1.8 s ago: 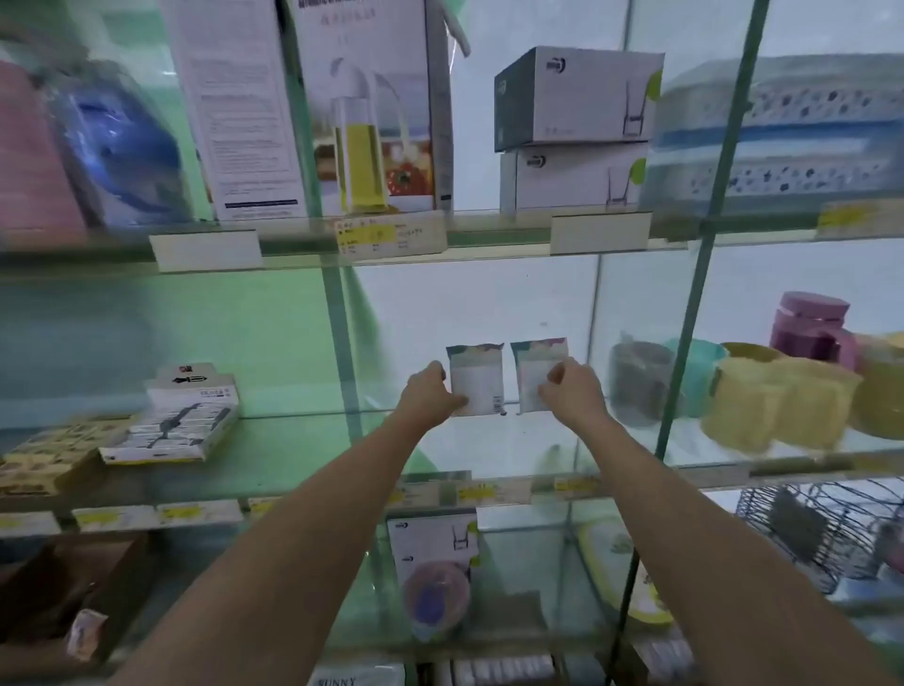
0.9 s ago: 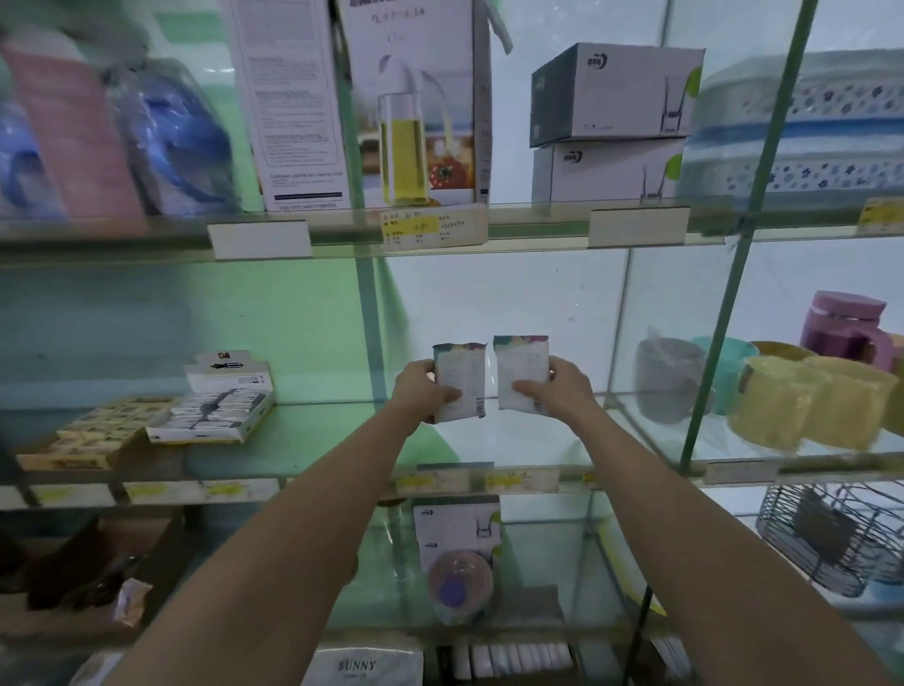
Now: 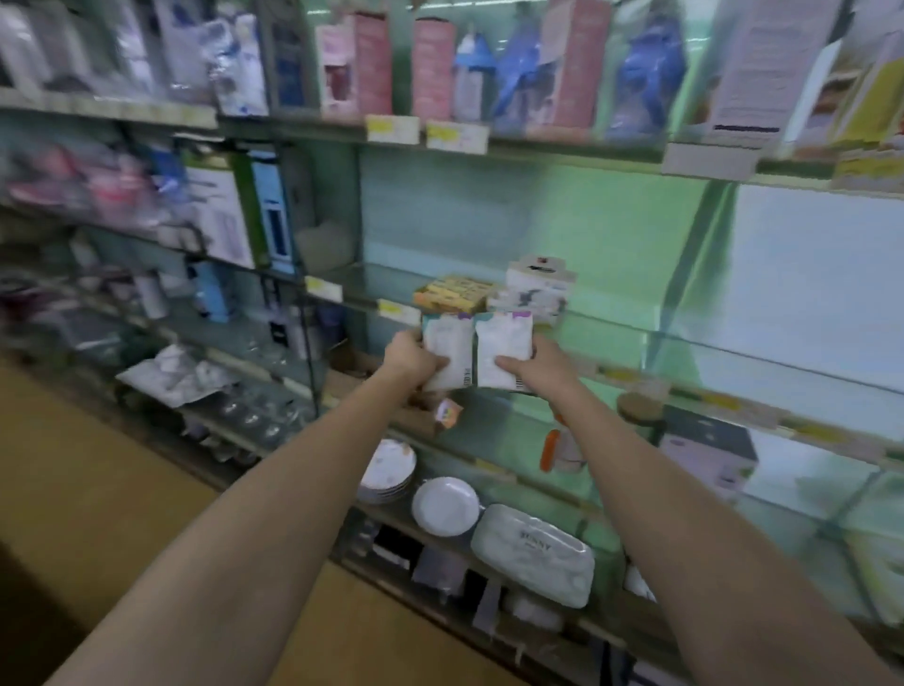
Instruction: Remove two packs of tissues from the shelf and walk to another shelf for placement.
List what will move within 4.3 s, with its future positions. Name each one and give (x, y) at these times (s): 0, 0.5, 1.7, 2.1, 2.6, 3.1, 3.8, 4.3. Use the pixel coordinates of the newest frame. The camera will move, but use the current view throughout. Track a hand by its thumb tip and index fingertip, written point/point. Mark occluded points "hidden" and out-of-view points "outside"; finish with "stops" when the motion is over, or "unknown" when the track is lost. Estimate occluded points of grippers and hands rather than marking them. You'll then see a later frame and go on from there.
white, teal and pink tissue pack with red cross: (448, 351) (241, 465) (90, 556) (33, 553) outside outside outside outside
white and teal tissue pack with red cross: (504, 349) (294, 446) (167, 523) (106, 509) (56, 482) (40, 454) (11, 429) outside
left hand: (446, 361)/(434, 343) (239, 472)/(226, 457) (91, 562)/(71, 565) (39, 531)/(21, 559) outside outside outside outside
right hand: (495, 363)/(506, 345) (289, 460)/(292, 441) (151, 529)/(165, 524) (57, 511)/(115, 506) (35, 469)/(37, 491) (24, 446)/(23, 463) outside/(1, 434) outside

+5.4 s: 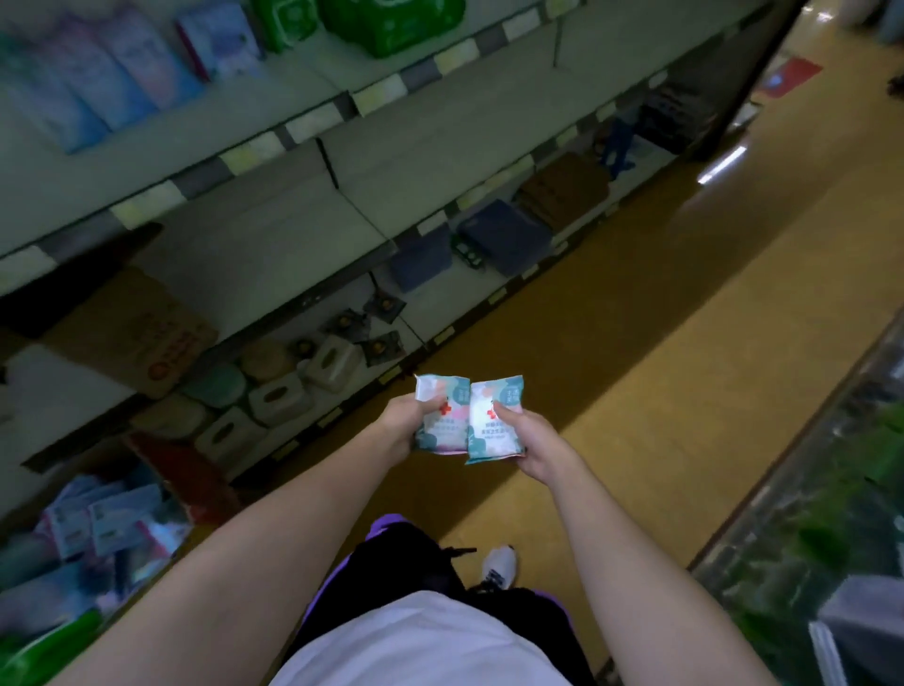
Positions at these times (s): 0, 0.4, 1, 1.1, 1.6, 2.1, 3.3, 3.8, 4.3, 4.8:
white, teal and pink tissue pack with red cross: (442, 414) (393, 364) (305, 327) (274, 329) outside outside outside outside outside outside
white and teal tissue pack with red cross: (496, 419) (442, 341) (338, 292) (307, 290) outside outside outside outside outside outside
left hand: (450, 403)/(442, 406) (395, 352)/(395, 355) (300, 314)/(307, 321) (268, 321)/(274, 328) outside outside outside outside outside outside
right hand: (489, 409)/(486, 410) (433, 334)/(437, 334) (329, 288)/(336, 291) (299, 289)/(308, 290) outside outside outside outside outside outside

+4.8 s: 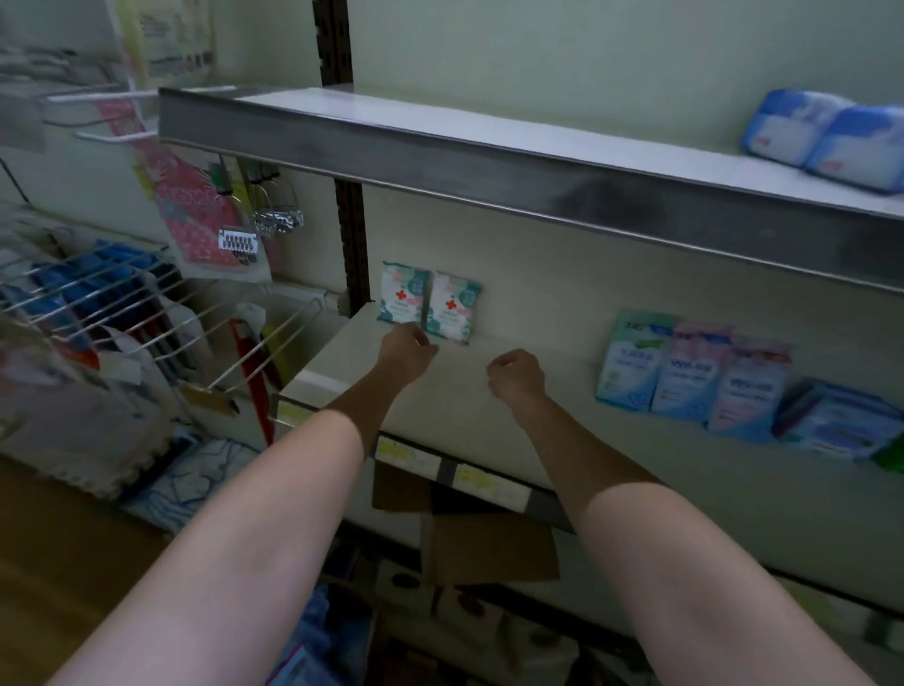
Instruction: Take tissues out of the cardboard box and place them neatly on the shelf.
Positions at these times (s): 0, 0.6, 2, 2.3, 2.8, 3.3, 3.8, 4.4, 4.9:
blue tissue pack with red edges: hidden hidden (276, 644) (290, 647) (269, 628) (310, 596) (445, 669) (761, 677) (849, 520)
blue tissue pack with red edges: outside outside outside outside (291, 685) (369, 634) (535, 664) (789, 665) outside
left hand: (437, 346)/(427, 347) (425, 481)/(416, 484) (261, 658)/(255, 644) (278, 664)/(273, 640) (257, 647)/(255, 629) (315, 591)/(311, 579) (453, 643)/(445, 626) (742, 635)/(716, 595) (848, 500)/(828, 489)
right hand: (491, 368)/(489, 368) (473, 504)/(471, 493) (304, 674)/(317, 654) outside/(307, 671) (294, 671)/(308, 654) (365, 627)/(388, 605) (544, 641)/(553, 624) (835, 663)/(780, 632) outside

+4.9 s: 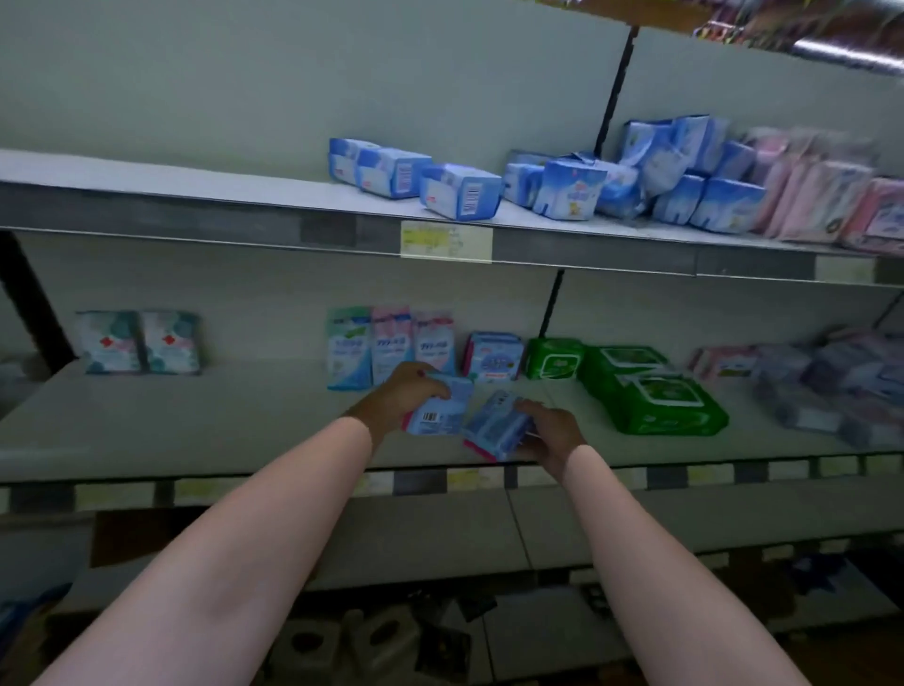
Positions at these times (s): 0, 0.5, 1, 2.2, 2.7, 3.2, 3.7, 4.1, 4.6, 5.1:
blue tissue pack with red edges: (439, 405) (464, 385) (462, 377) (481, 386) (498, 382) (505, 377) stops
blue tissue pack with red edges: (499, 426) (513, 401) (511, 384) (502, 359) stops
left hand: (450, 395)/(444, 393) (477, 380)/(471, 365) (474, 367)/(462, 353) (466, 381)/(450, 364) (485, 388)/(480, 378) (488, 376)/(486, 374) (436, 389)/(433, 394) (368, 438)/(363, 440) (143, 630)/(139, 642) outside
right hand: (510, 409)/(513, 415) (531, 384)/(529, 390) (521, 379)/(527, 377) (498, 401)/(497, 402) (515, 393)/(515, 380) (521, 380)/(529, 382) (479, 402)/(484, 405) (401, 462)/(403, 458) (242, 601)/(241, 600) outside

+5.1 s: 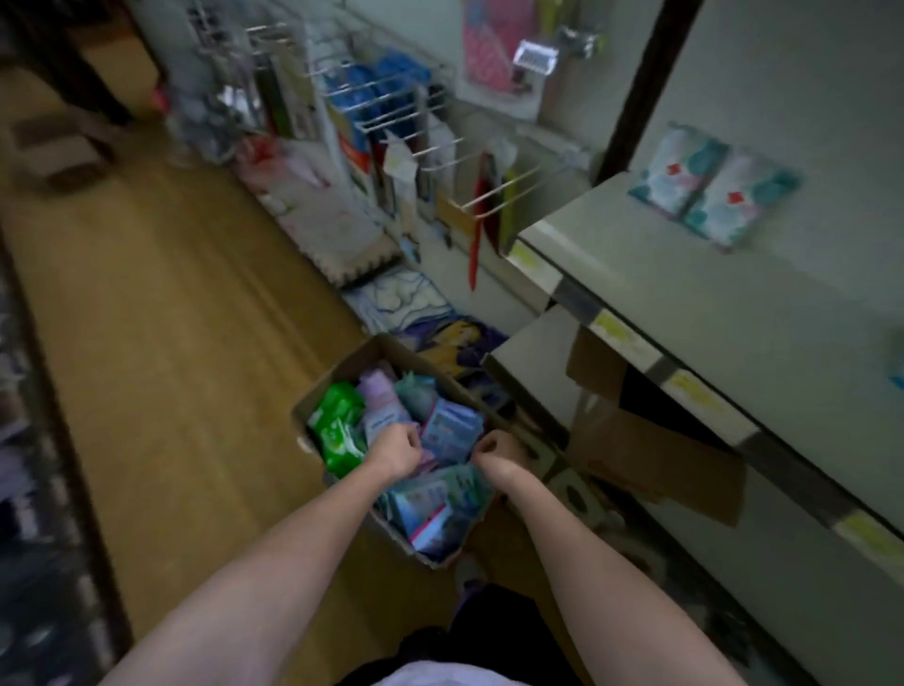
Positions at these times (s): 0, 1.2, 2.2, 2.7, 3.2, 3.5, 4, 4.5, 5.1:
blue tissue pack with red edges: (446, 436) (417, 426) (498, 479) (682, 637) outside outside outside outside outside
blue tissue pack with red edges: (460, 421) (432, 419) (562, 517) outside outside outside outside outside outside
left hand: (415, 450)/(418, 457) (399, 432)/(406, 421) (501, 488)/(511, 443) (698, 656)/(687, 608) outside outside outside outside outside
right hand: (478, 454)/(474, 457) (437, 438)/(449, 426) (568, 520)/(593, 521) outside outside outside outside outside outside

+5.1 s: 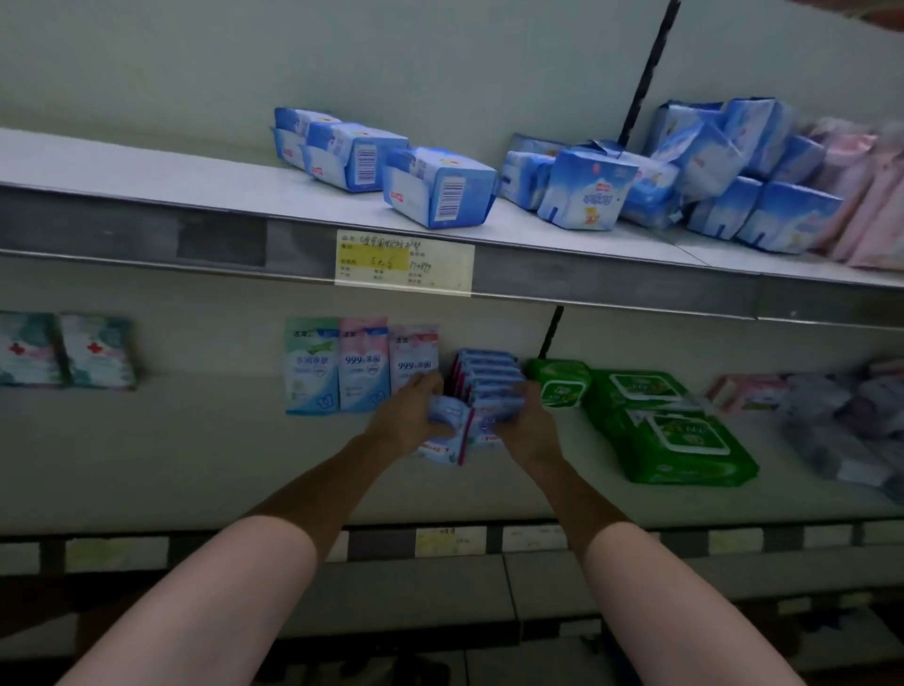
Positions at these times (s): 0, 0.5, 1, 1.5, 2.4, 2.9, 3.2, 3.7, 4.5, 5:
blue tissue pack with red edges: (444, 430) (433, 435) (493, 443) (503, 432) (510, 440) (510, 440) hidden hidden hidden hidden
left hand: (454, 431)/(440, 397) (422, 430)/(423, 403) (484, 437)/(474, 413) (483, 431)/(478, 403) (349, 548)/(346, 546) outside outside outside outside outside
right hand: (493, 420)/(511, 391) (469, 464)/(476, 462) (496, 477)/(502, 445) (512, 456)/(516, 430) (398, 543)/(407, 546) outside outside outside outside outside

